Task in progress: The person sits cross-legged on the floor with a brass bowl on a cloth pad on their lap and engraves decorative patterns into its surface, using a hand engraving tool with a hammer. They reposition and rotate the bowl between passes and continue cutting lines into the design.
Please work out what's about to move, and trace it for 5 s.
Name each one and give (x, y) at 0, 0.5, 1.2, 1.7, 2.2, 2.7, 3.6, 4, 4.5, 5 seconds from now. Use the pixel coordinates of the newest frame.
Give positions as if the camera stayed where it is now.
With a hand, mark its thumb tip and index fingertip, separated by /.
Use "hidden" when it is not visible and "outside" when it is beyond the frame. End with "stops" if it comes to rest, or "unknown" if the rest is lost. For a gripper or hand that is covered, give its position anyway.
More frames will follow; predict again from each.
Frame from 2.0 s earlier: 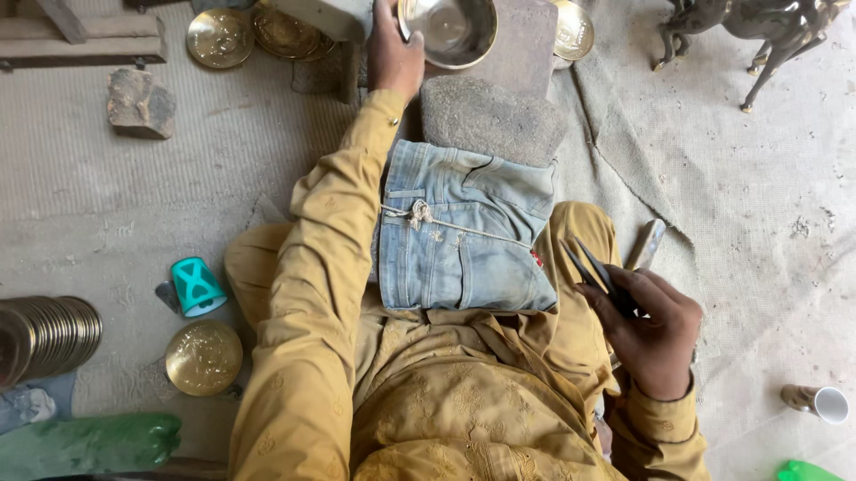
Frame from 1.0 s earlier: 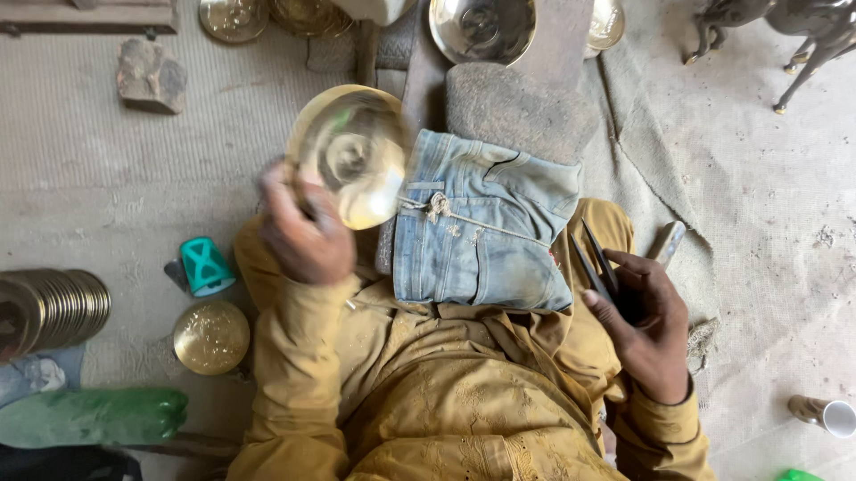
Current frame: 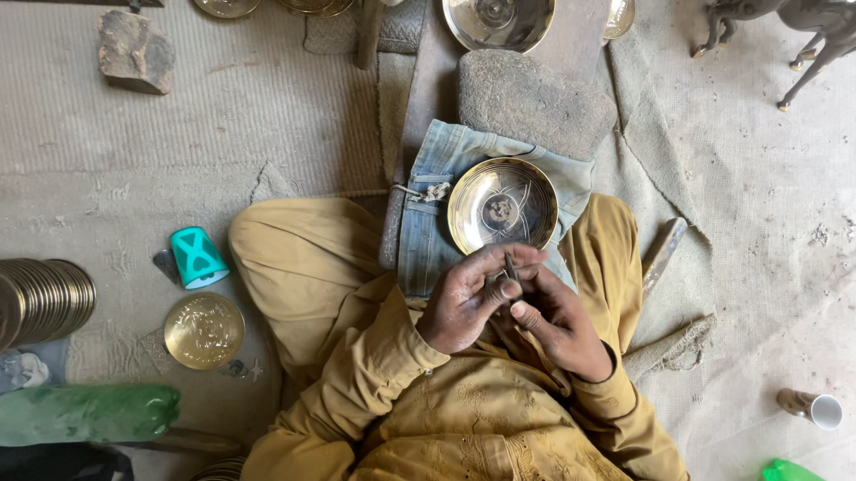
metal divider engraving tool: (514, 274) (525, 278) (560, 248) (538, 245) (538, 246) (532, 244) (530, 250) (531, 250) (541, 212) (539, 209)
left hand: (515, 282)/(531, 241) (511, 283)/(531, 267) (510, 236)/(464, 165) (511, 228)/(476, 168) (510, 227)/(475, 171) (510, 227)/(473, 172) (503, 230)/(466, 182) (502, 230)/(464, 180) (499, 222)/(467, 170) (478, 222)/(474, 166)
right hand: (514, 307)/(507, 279) (514, 294)/(522, 267) (550, 273)/(571, 237) (537, 267)/(545, 235) (534, 265)/(544, 234) (528, 267)/(542, 236) (527, 276)/(539, 242) (527, 268)/(537, 237) (545, 231)/(537, 207) (553, 220)/(527, 204)

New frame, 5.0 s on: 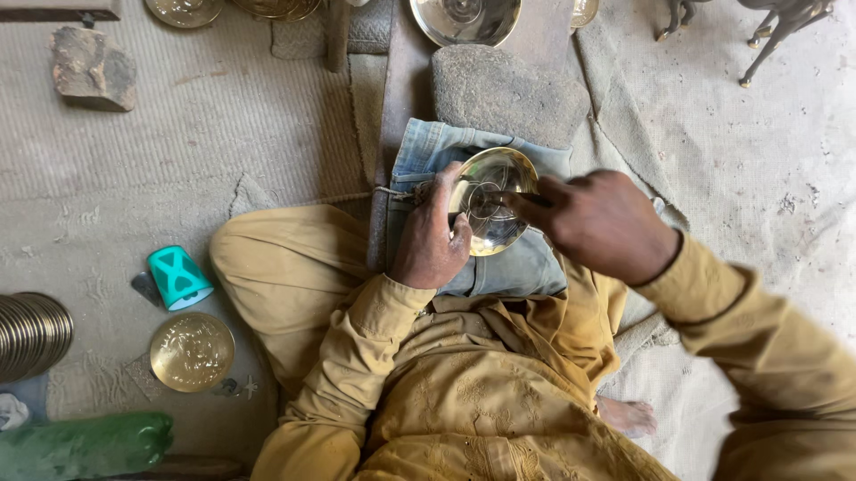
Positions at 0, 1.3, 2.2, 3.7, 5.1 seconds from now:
metal divider engraving tool: (522, 200) (502, 228) (496, 202) (509, 284) (510, 238)
left hand: (463, 218)/(454, 162) (477, 235)/(461, 179) (450, 217)/(430, 163) (495, 277)/(512, 271) (488, 224)/(442, 173)
right hand: (536, 210)/(510, 196) (494, 243)/(495, 223) (513, 217)/(515, 212) (497, 288)/(497, 264) (512, 265)/(520, 235)

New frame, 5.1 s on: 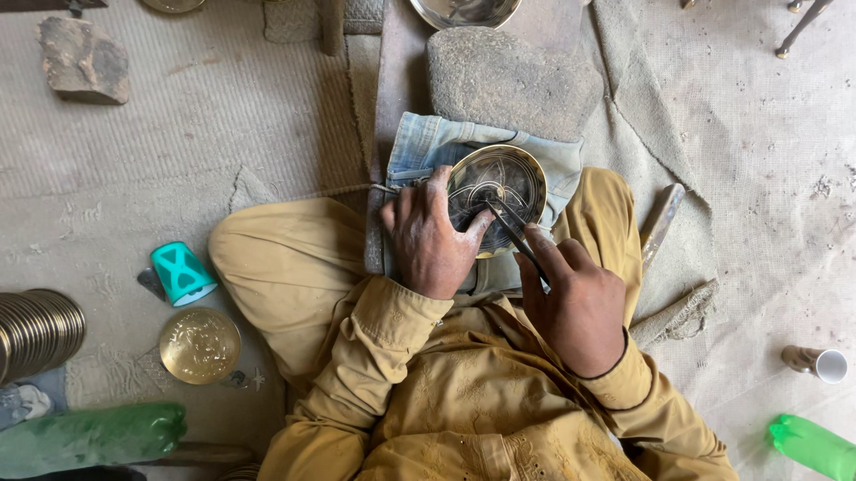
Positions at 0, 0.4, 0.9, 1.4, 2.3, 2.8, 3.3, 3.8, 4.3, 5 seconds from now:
metal divider engraving tool: (516, 232) (516, 221) (512, 223) (509, 226) (504, 228) (526, 198) (512, 222) (510, 270) (515, 280) (527, 232)
left hand: (494, 215)/(445, 163) (493, 214)/(443, 162) (495, 212)/(443, 160) (488, 217)/(438, 164) (484, 220)/(432, 168) (489, 217)/(436, 163) (485, 221)/(436, 156) (498, 282)/(525, 249) (493, 279)/(514, 276) (500, 220)/(443, 152)
right hand: (518, 260)/(526, 229) (522, 243)/(522, 217) (518, 250)/(520, 221) (515, 253)/(516, 224) (511, 257)/(511, 227) (531, 210)/(517, 199) (517, 248)/(523, 216) (502, 287)/(498, 262) (503, 282)/(508, 258) (534, 257)/(535, 222)

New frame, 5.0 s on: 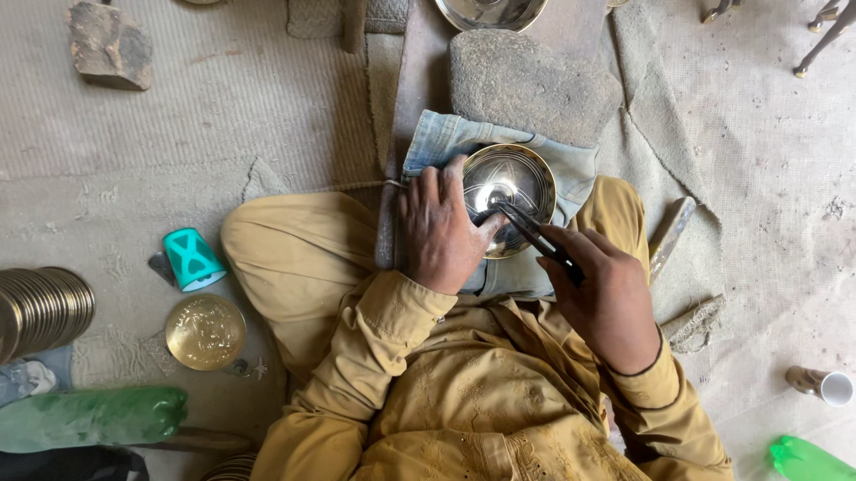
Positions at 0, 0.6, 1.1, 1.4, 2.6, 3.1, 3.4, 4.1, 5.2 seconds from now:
left hand: (510, 223)/(457, 153) (504, 217)/(462, 160) (505, 218)/(461, 160) (502, 217)/(460, 160) (511, 225)/(466, 169) stops
right hand: (542, 262)/(545, 227) (530, 251)/(537, 226) (530, 251)/(534, 226) (525, 253)/(527, 227) (542, 259)/(542, 231) (540, 266)/(543, 235) stops

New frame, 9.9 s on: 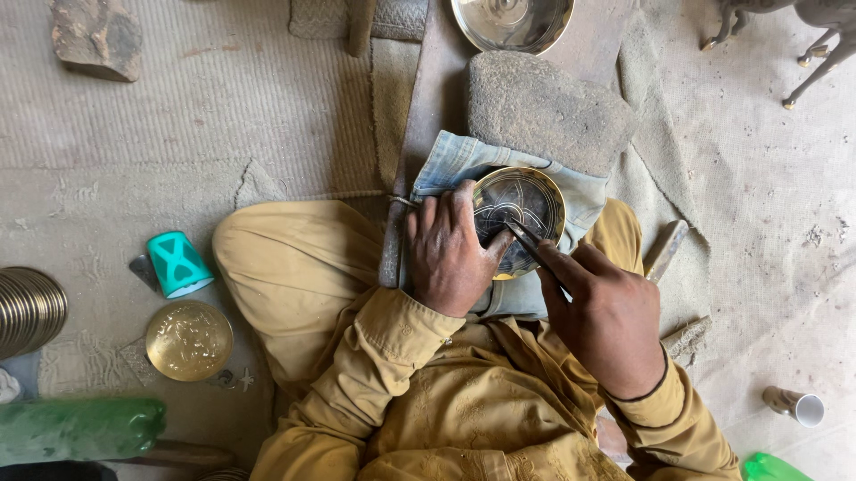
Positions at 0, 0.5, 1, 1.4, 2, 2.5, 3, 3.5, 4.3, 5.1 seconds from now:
metal divider engraving tool: (530, 244) (532, 246) (530, 238) (536, 238) (536, 243) (529, 234) (545, 216) (546, 234) (494, 213) (502, 230)
left hand: (512, 235)/(469, 180) (513, 236)/(471, 182) (514, 232)/(469, 180) (517, 230)/(471, 178) (520, 226)/(472, 178) (519, 228)/(471, 179) (518, 229)/(472, 175) (488, 218)/(480, 184) (479, 216)/(478, 190) (480, 217)/(491, 174)
right hand: (539, 272)/(538, 246) (539, 276)/(540, 248) (542, 267)/(536, 242) (545, 258)/(539, 237) (540, 269)/(543, 246) (546, 257)/(533, 235) (551, 223)/(545, 214) (555, 255)/(544, 233) (539, 215)/(540, 209) (561, 225)/(561, 224)

